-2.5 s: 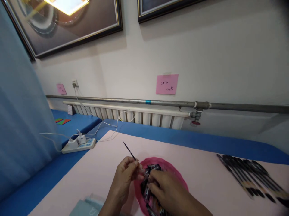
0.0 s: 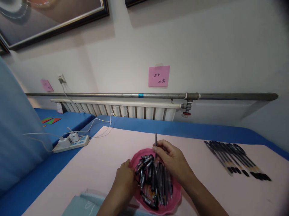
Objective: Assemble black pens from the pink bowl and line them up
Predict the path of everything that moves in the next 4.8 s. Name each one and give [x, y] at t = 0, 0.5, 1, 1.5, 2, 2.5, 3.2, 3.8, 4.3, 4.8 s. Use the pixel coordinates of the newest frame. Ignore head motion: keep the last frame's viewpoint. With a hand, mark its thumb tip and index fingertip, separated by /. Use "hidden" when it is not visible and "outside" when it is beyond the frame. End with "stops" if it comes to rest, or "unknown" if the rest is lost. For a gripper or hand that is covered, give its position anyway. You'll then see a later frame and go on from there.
black gel pen with clear barrel: [156, 149] [143, 159] [122, 150] [120, 149] [124, 151] [124, 152] [125, 153] [125, 153] [127, 154] [123, 152]
small black pen end plug: hidden hidden hidden hidden [139, 157] [140, 157] [139, 159] [139, 160] [140, 161] [129, 168]
right hand: [153, 147]/[154, 149] [142, 158]/[143, 162] [140, 180]/[138, 181] [139, 176]/[134, 177] [140, 157]/[141, 156] [141, 157]/[142, 157] [140, 158]/[138, 159] [139, 162]/[139, 163] [140, 164]/[139, 169] [139, 181]/[138, 184]

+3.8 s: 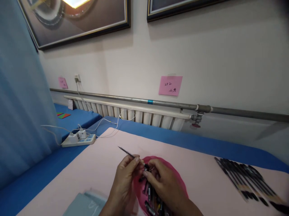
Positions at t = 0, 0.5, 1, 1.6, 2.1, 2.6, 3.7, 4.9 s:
black gel pen with clear barrel: [133, 157] [135, 159] [131, 156] [134, 158] [135, 159] [136, 160] [149, 174] [144, 173]
small black pen end plug: [147, 166] [148, 168] [135, 173] hidden hidden hidden hidden hidden
black pen grip sleeve: hidden hidden hidden hidden hidden hidden [158, 162] [151, 165]
left hand: [141, 157]/[140, 157] [141, 159]/[142, 161] [136, 157]/[137, 155] [135, 155]/[139, 153] [137, 156]/[138, 155] [138, 157]/[139, 156] [153, 170]/[153, 172] [150, 167]/[150, 165]
right hand: [147, 168]/[146, 169] [148, 171]/[145, 175] [144, 188]/[142, 192] [151, 176]/[146, 181] [159, 168]/[156, 173] [160, 188]/[155, 190] [160, 159]/[162, 158] [150, 165]/[152, 172]

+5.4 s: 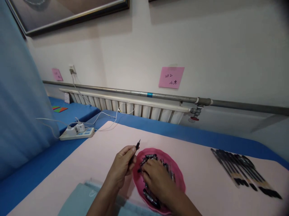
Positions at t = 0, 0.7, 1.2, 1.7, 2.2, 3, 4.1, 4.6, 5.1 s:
black gel pen with clear barrel: [134, 155] [139, 157] [145, 166] [145, 168] [144, 167] [146, 164] [145, 164] [141, 160] [139, 155]
black pen grip sleeve: [137, 146] [143, 151] [150, 160] [151, 162] [150, 161] [151, 157] [150, 158] [146, 155] [142, 152]
left hand: [136, 147]/[137, 151] [142, 152]/[142, 155] [150, 157]/[149, 163] [149, 160]/[145, 166] [148, 160]/[145, 166] [150, 156]/[149, 164] [150, 157]/[148, 164] [144, 155]/[147, 160] [141, 153]/[143, 159]
right hand: [145, 170]/[142, 175] [154, 151]/[151, 153] [157, 152]/[155, 154] [156, 157]/[155, 157] [154, 156]/[154, 159] [153, 152]/[150, 149] [153, 153]/[150, 151] [153, 153]/[148, 156] [152, 166]/[146, 169]

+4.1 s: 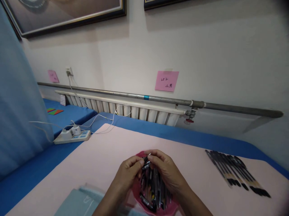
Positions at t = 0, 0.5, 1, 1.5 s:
black gel pen with clear barrel: [141, 167] [137, 163] [135, 158] [142, 162]
black pen grip sleeve: [145, 160] [141, 157] [138, 155] [145, 159]
left hand: [145, 159]/[144, 167] [140, 158]/[143, 163] [137, 155]/[139, 161] [144, 157]/[142, 167]
right hand: [148, 155]/[146, 154] [148, 155]/[144, 158] [148, 169]/[142, 171] [157, 147]/[157, 143]

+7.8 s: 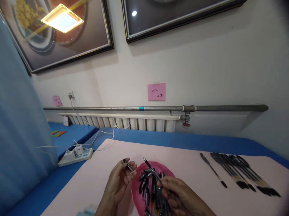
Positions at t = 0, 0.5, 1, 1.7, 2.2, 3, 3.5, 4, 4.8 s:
black gel pen with clear barrel: [155, 174] [151, 180] [133, 166] [132, 166] [132, 166] [132, 166] [132, 167] stops
black pen cap with clip: [128, 166] [140, 182] [126, 177] [125, 175] [125, 176] [126, 176] stops
left hand: [128, 162]/[129, 159] [150, 174]/[153, 174] [133, 164]/[134, 163] [131, 163]/[134, 163] [131, 163]/[133, 162] [132, 163]/[134, 163] stops
right hand: [160, 180]/[158, 184] [157, 182]/[154, 188] [168, 191]/[163, 193] [157, 207]/[151, 212] [171, 201]/[168, 212] [166, 215]/outside [165, 205]/[165, 213] outside [160, 211]/outside

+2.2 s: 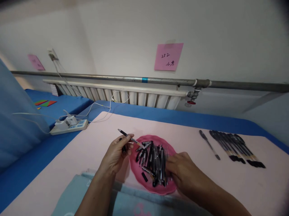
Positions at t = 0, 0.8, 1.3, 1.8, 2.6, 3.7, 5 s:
black gel pen with clear barrel: [131, 139] [131, 139] [132, 140] [132, 140] [134, 141] [143, 144] [144, 145]
black pen cap with clip: [124, 148] [124, 148] [124, 148] [125, 149] [126, 149] [133, 149] [135, 149]
left hand: [131, 136]/[133, 135] [132, 136]/[133, 136] [132, 136]/[134, 136] [133, 137]/[135, 137] [133, 137]/[135, 137] [143, 141]/[142, 139] [146, 143]/[145, 144]
right hand: [169, 170]/[165, 178] [162, 180]/[158, 182] [163, 172]/[162, 178] [157, 184]/[154, 190] [161, 180]/[153, 185] [160, 160]/[160, 160] [161, 157]/[157, 153]

